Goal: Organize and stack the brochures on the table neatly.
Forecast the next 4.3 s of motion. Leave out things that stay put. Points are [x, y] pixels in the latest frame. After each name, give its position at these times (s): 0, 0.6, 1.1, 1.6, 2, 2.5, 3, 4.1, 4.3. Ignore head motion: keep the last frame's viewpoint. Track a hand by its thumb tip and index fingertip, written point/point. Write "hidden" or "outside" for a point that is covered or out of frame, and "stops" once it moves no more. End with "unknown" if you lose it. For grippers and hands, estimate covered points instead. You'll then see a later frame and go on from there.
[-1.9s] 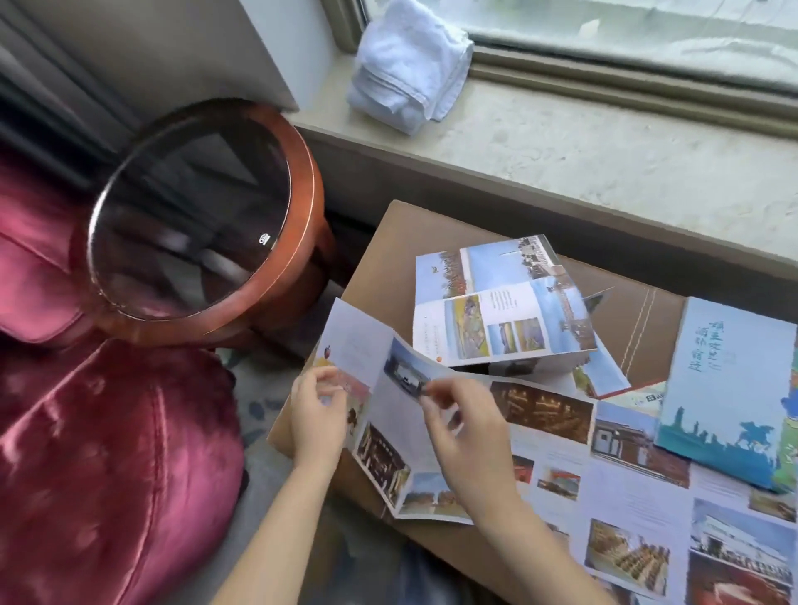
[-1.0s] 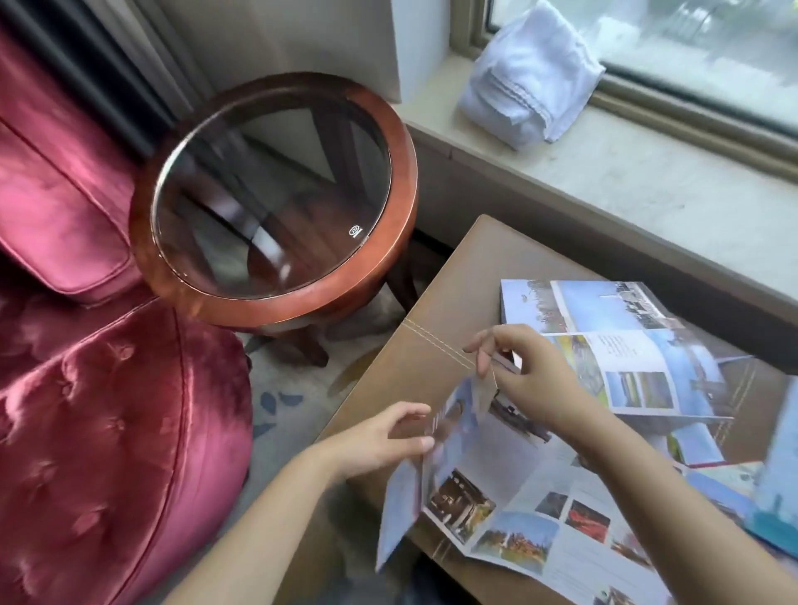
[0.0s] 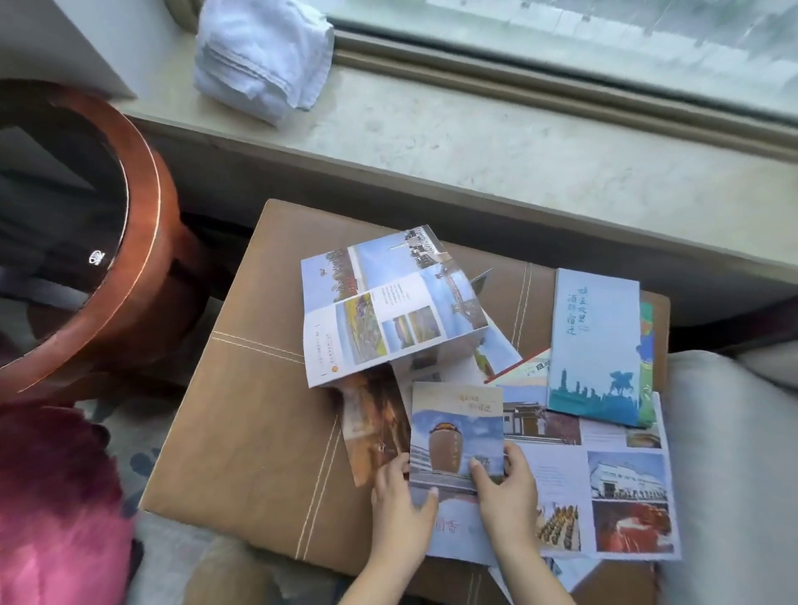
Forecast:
brochure with brown wine jar cover: [480, 468] [492, 471] [496, 484] [512, 471] [616, 353] [608, 338] stops
brochure with red monument cover: [389, 324] [389, 324] [389, 324] [389, 324] [389, 324] [389, 324] [389, 324] [386, 353] [384, 395]
left hand: [433, 483]/[407, 449] [453, 450]/[457, 442] [470, 473]/[461, 448] [490, 441]/[497, 445] [587, 350]/[574, 319] [583, 370]/[580, 326] [434, 400]/[445, 365] [317, 355]/[323, 347] [343, 392]/[348, 379]
right hand: [471, 458]/[482, 449] [520, 469]/[543, 437] [523, 494]/[532, 475] [542, 487]/[571, 457] [658, 376]/[673, 355] [635, 356]/[654, 345] [539, 431]/[552, 413] [459, 412]/[451, 374] [473, 420]/[454, 392]

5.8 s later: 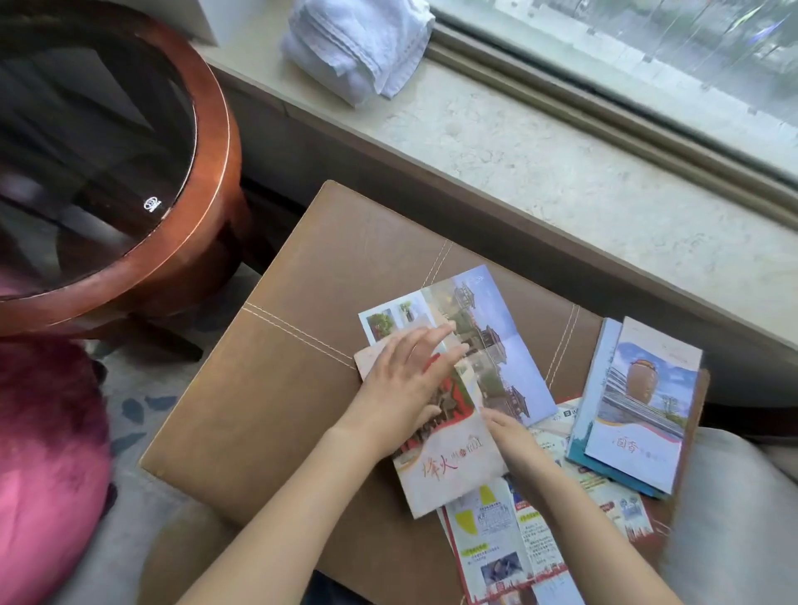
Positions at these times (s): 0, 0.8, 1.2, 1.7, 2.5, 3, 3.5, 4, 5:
brochure with red monument cover: [430, 424] [408, 418] [505, 439] [662, 393] [646, 403] stops
teal brochure with horse statue cover: [480, 349] [480, 349] [480, 349] [480, 349] [443, 374] [431, 375] [370, 367] [427, 411] [346, 396]
left hand: [438, 407]/[461, 349] [384, 398]/[381, 390] [476, 433]/[486, 422] [631, 403]/[618, 364] [428, 346]/[393, 289] [398, 347]/[388, 344] [321, 366]/[321, 359] [405, 412]/[390, 378] [323, 365]/[329, 358]
right hand: [462, 412]/[450, 427] [436, 429]/[453, 408] [516, 445]/[521, 433] [678, 420]/[694, 407] [530, 437]/[550, 427] [489, 419]/[494, 417] [453, 400]/[451, 401] [474, 404]/[451, 412] [436, 427]/[439, 412]

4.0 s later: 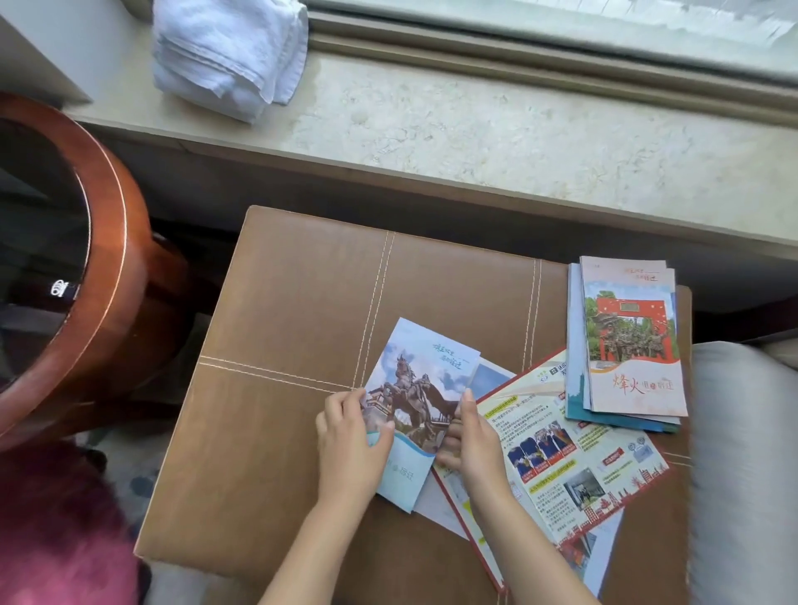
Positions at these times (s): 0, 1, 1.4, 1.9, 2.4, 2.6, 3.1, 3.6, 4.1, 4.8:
teal brochure with horse statue cover: [414, 412] [321, 425] [380, 436] [415, 428] [416, 383] [560, 345] [628, 342] stops
red fire safety leaflet: [546, 459] [546, 459] [546, 459] [546, 459] [546, 459] [546, 459] [546, 459] [543, 463] [509, 452] [468, 449]
left hand: [388, 421]/[365, 390] [275, 406]/[284, 394] [366, 413]/[361, 405] [395, 404]/[391, 399] [394, 363]/[391, 347] [519, 348]/[519, 314] [586, 357]/[575, 328] [449, 456]/[424, 442] [438, 470]/[430, 486] [453, 491]/[441, 463]
right hand: [456, 393]/[435, 407] [423, 428]/[422, 411] [443, 396]/[408, 401] [430, 420]/[438, 404] [461, 390]/[470, 361] [598, 368]/[615, 343] [673, 355]/[680, 336] [627, 459]/[663, 450] [585, 484]/[607, 486] [513, 504]/[519, 481]

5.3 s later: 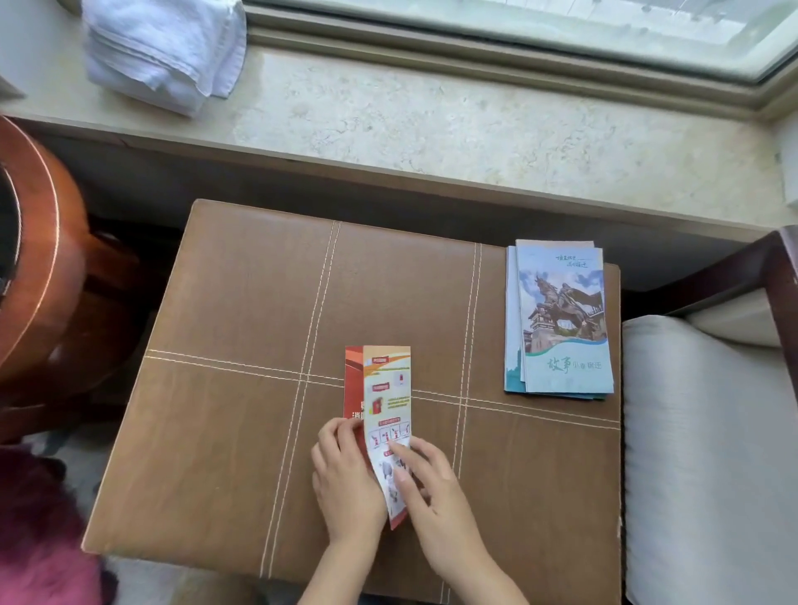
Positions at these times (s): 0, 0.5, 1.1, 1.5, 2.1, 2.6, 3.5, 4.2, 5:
teal brochure with horse statue cover: [562, 318] [562, 318] [562, 318] [562, 318] [562, 318] [523, 278] hidden [619, 323] [604, 331]
red fire safety leaflet: [379, 427] [381, 416] [369, 434] [397, 419] [520, 361] [580, 317] [571, 327] [561, 319] [553, 316]
light blue booklet with teal skyline: [511, 319] [511, 319] [511, 319] [511, 319] [511, 319] [503, 275] [555, 311] [559, 276] [551, 282]
green illustrated brochure: hidden hidden hidden hidden hidden hidden [658, 345] [660, 311] [641, 317]
left hand: [382, 452]/[359, 425] [411, 471]/[361, 428] [340, 443]/[353, 427] [375, 441]/[377, 426] [498, 364]/[495, 355] [549, 328]/[513, 290] [549, 333]/[524, 299] [525, 329]/[518, 285] [511, 320]/[520, 286]
right hand: [395, 469]/[387, 442] [424, 456]/[426, 430] [388, 463]/[377, 438] [435, 422]/[419, 415] [523, 369]/[528, 370] [578, 324]/[614, 305] [558, 356]/[584, 313] [597, 348]/[586, 316] [560, 346]/[575, 322]

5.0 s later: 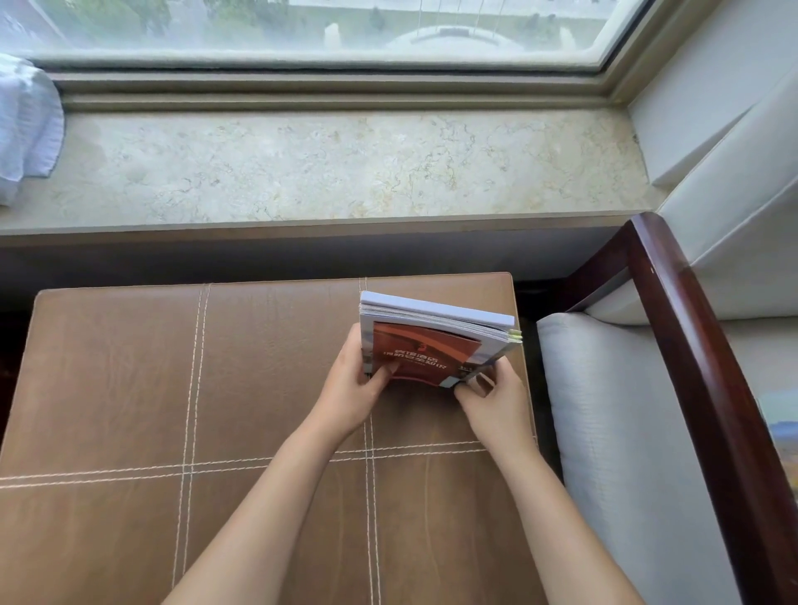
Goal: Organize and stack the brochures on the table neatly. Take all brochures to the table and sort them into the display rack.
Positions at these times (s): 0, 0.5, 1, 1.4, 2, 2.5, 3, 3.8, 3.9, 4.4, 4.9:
teal brochure with horse statue cover: [490, 353] [532, 313] hidden hidden outside outside outside outside outside outside outside
red fire safety leaflet: [420, 357] [452, 326] hidden hidden outside outside outside outside outside outside outside
light blue booklet with teal skyline: [436, 308] [488, 148] hidden hidden hidden hidden hidden outside outside outside outside
green illustrated brochure: [514, 337] [564, 322] hidden hidden hidden outside outside outside outside outside outside
brochure with aerial landscape cover: [783, 449] [783, 449] [783, 449] [783, 449] [783, 449] hidden hidden outside outside outside outside
left hand: [394, 361]/[390, 327] [411, 345]/[420, 295] unknown
right hand: [450, 378]/[461, 349] [500, 366]/[506, 327] unknown

